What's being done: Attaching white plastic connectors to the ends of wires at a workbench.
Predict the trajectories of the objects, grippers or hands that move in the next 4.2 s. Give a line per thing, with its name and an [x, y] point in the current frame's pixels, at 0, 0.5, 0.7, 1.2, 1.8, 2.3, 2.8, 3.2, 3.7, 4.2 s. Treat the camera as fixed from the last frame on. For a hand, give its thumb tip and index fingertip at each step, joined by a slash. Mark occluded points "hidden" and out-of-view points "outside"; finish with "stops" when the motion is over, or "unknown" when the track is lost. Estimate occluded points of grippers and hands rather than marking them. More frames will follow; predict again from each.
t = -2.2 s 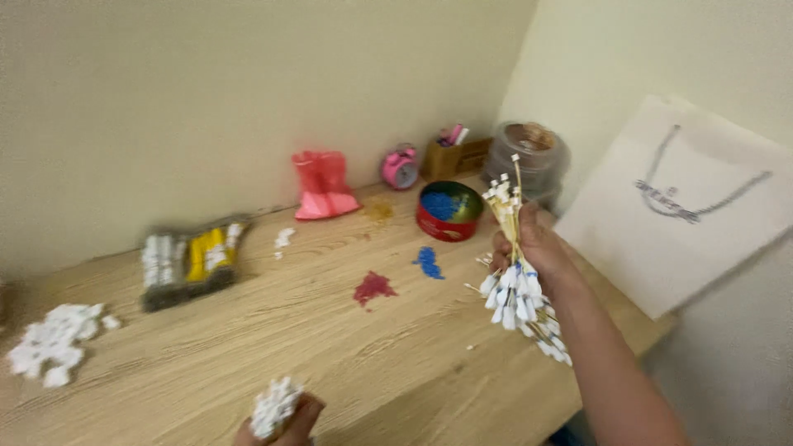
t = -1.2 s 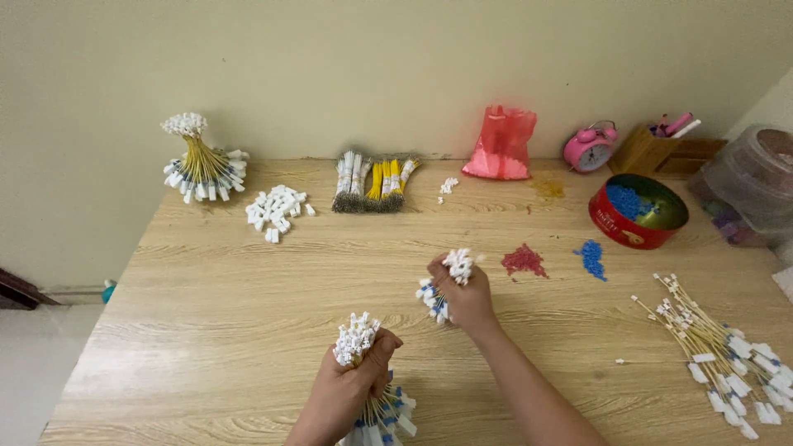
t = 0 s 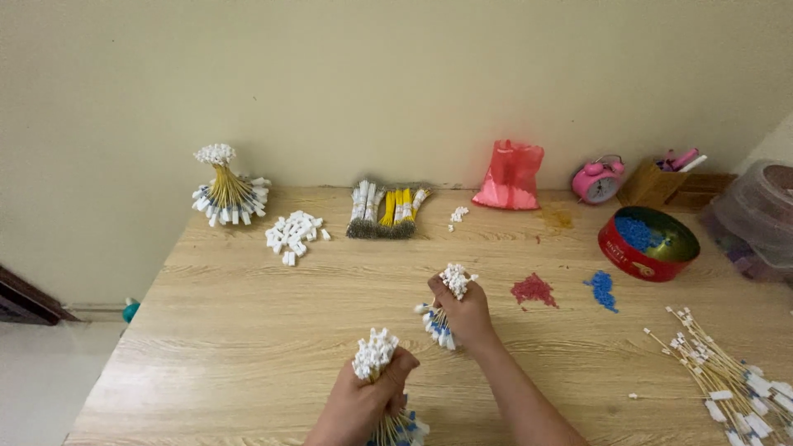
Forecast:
large bunch of yellow wires with white connectors: [385, 396] [391, 319] [369, 308] [385, 311] [368, 305] [334, 328] [379, 328] [409, 329] [407, 335] [395, 344]
small bunch of yellow wires with white connectors: [445, 305] [422, 296] [411, 291] [412, 302] [412, 315] [431, 306] [433, 287] [437, 293] hidden hidden
left hand: [407, 360]/[410, 367] [426, 285]/[418, 308] [404, 264]/[404, 288] [416, 274]/[417, 288] [404, 259]/[400, 283] [365, 279]/[373, 296] [417, 309]/[408, 296] [440, 319]/[436, 299] [412, 302]/[429, 297] [397, 312]/[421, 315]
right hand: [430, 284]/[432, 288] [406, 298]/[411, 302] [405, 294]/[405, 283] [395, 294]/[390, 275] [386, 296]/[392, 295] [413, 280]/[417, 273] [419, 261]/[423, 242] [422, 265]/[413, 238] [422, 261]/[428, 203] [412, 308]/[386, 250]

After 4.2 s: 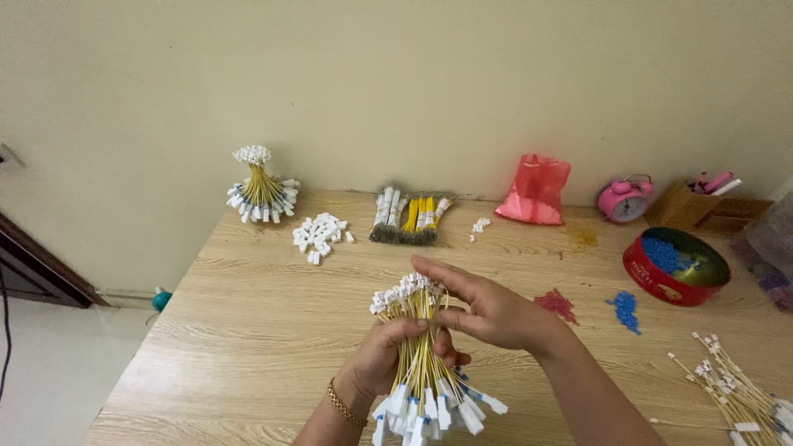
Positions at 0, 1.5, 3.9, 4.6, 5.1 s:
large bunch of yellow wires with white connectors: [419, 354] [420, 351] hidden hidden [378, 374]
loose batch of yellow wires with white connectors: [734, 390] [734, 390] outside [792, 431] [608, 323]
right hand: [438, 320]/[415, 262] [429, 308]/[433, 307] [754, 444]/outside [764, 418]/[782, 417] [582, 316]/[576, 311]

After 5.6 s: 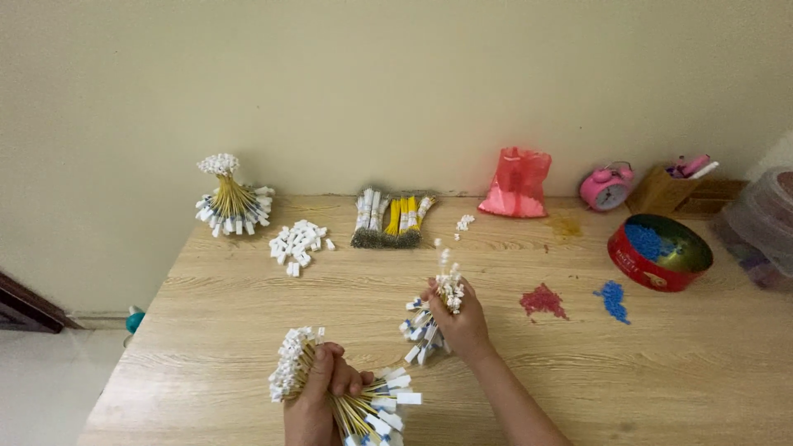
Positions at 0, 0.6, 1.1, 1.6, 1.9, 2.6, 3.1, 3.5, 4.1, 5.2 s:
large bunch of yellow wires with white connectors: [342, 394] [367, 308] [384, 303] [363, 289] [380, 298] [376, 310] [412, 318] [409, 329] [400, 345] [396, 352]
loose batch of yellow wires with white connectors: [436, 312] [409, 319] [407, 306] [415, 309] [415, 308] [437, 287] [441, 284] hidden hidden hidden
left hand: [319, 347]/[341, 353] [397, 269]/[392, 285] [418, 273]/[413, 280] [408, 253]/[395, 271] [417, 265]/[406, 277] [411, 284]/[402, 289] [436, 300]/[423, 276] [416, 290]/[428, 291] [405, 305]/[423, 295] [399, 316]/[422, 297]
right hand: [432, 299]/[434, 289] [399, 313]/[399, 295] [399, 302]/[396, 284] [399, 294]/[401, 274] [401, 291]/[398, 272] [443, 248]/[430, 247] [429, 268]/[419, 237] [461, 214]/[447, 183] [415, 297]/[390, 259] [414, 313]/[408, 271]

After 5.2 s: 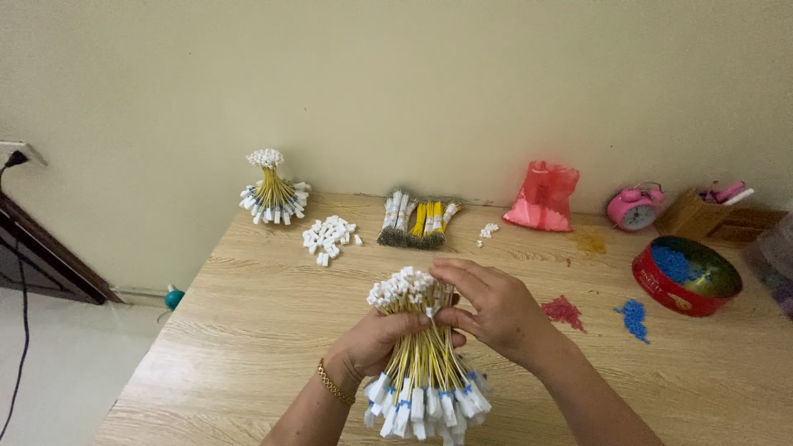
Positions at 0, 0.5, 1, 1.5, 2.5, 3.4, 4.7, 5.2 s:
large bunch of yellow wires with white connectors: [419, 351] [423, 352] [424, 347] [426, 356] [420, 368] [361, 291] hidden hidden
left hand: [425, 316]/[448, 301] [432, 316]/[451, 309] [432, 312]/[445, 301] [438, 325]/[450, 319] [445, 346]/[451, 339] [349, 256]/[358, 258] unknown
right hand: [439, 315]/[437, 273] [438, 300]/[437, 277] [439, 319]/[445, 309] [441, 309]/[434, 260] [425, 320]/[415, 290] [580, 219]/[510, 206] [599, 267]/[610, 280] [604, 259]/[614, 265]

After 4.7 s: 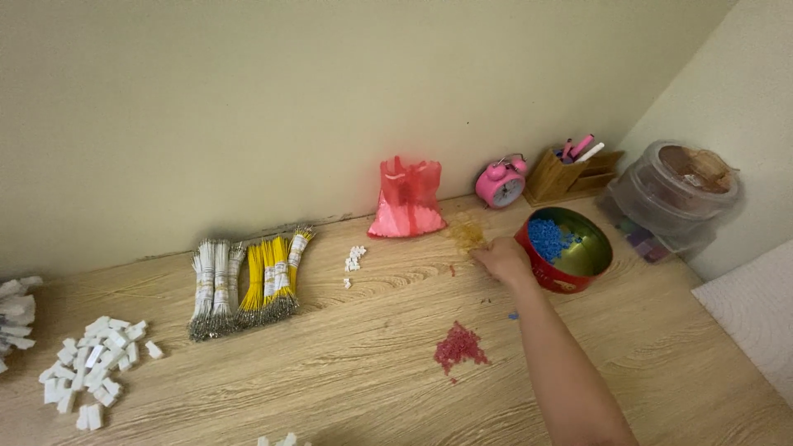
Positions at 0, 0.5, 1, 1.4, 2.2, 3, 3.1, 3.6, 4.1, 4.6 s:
thin yellow rubber band: [472, 245] [472, 238] [364, 359] outside outside outside outside hidden hidden hidden
right hand: [473, 252]/[486, 262] [476, 246]/[487, 249] [370, 359]/[381, 354] outside/[280, 444] outside outside [399, 432]/[297, 401] outside outside outside

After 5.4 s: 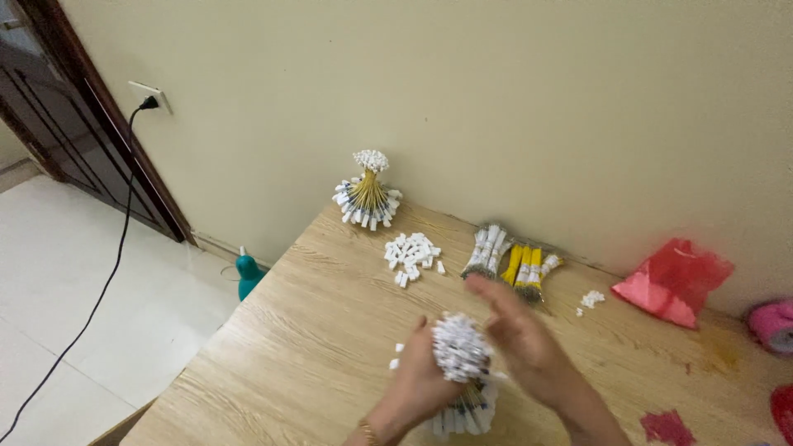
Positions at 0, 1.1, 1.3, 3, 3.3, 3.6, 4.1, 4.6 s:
large bunch of yellow wires with white connectors: [458, 375] [316, 258] [339, 231] [429, 219] stops
pile of white plastic connectors: [411, 255] [393, 268] [388, 301] [392, 329] stops
bundle of white wires: [492, 251] [492, 251] [492, 251] [510, 246] [530, 284] [541, 414] [519, 415] [538, 441]
left hand: [484, 361]/[473, 339] [335, 244]/[321, 227] [358, 212]/[347, 204] unknown
right hand: [486, 324]/[466, 288] [378, 253]/[375, 249] [368, 287]/[367, 282] [513, 238]/[506, 248] [539, 289]/[520, 295] [529, 422]/[534, 404] outside/[553, 438] outside

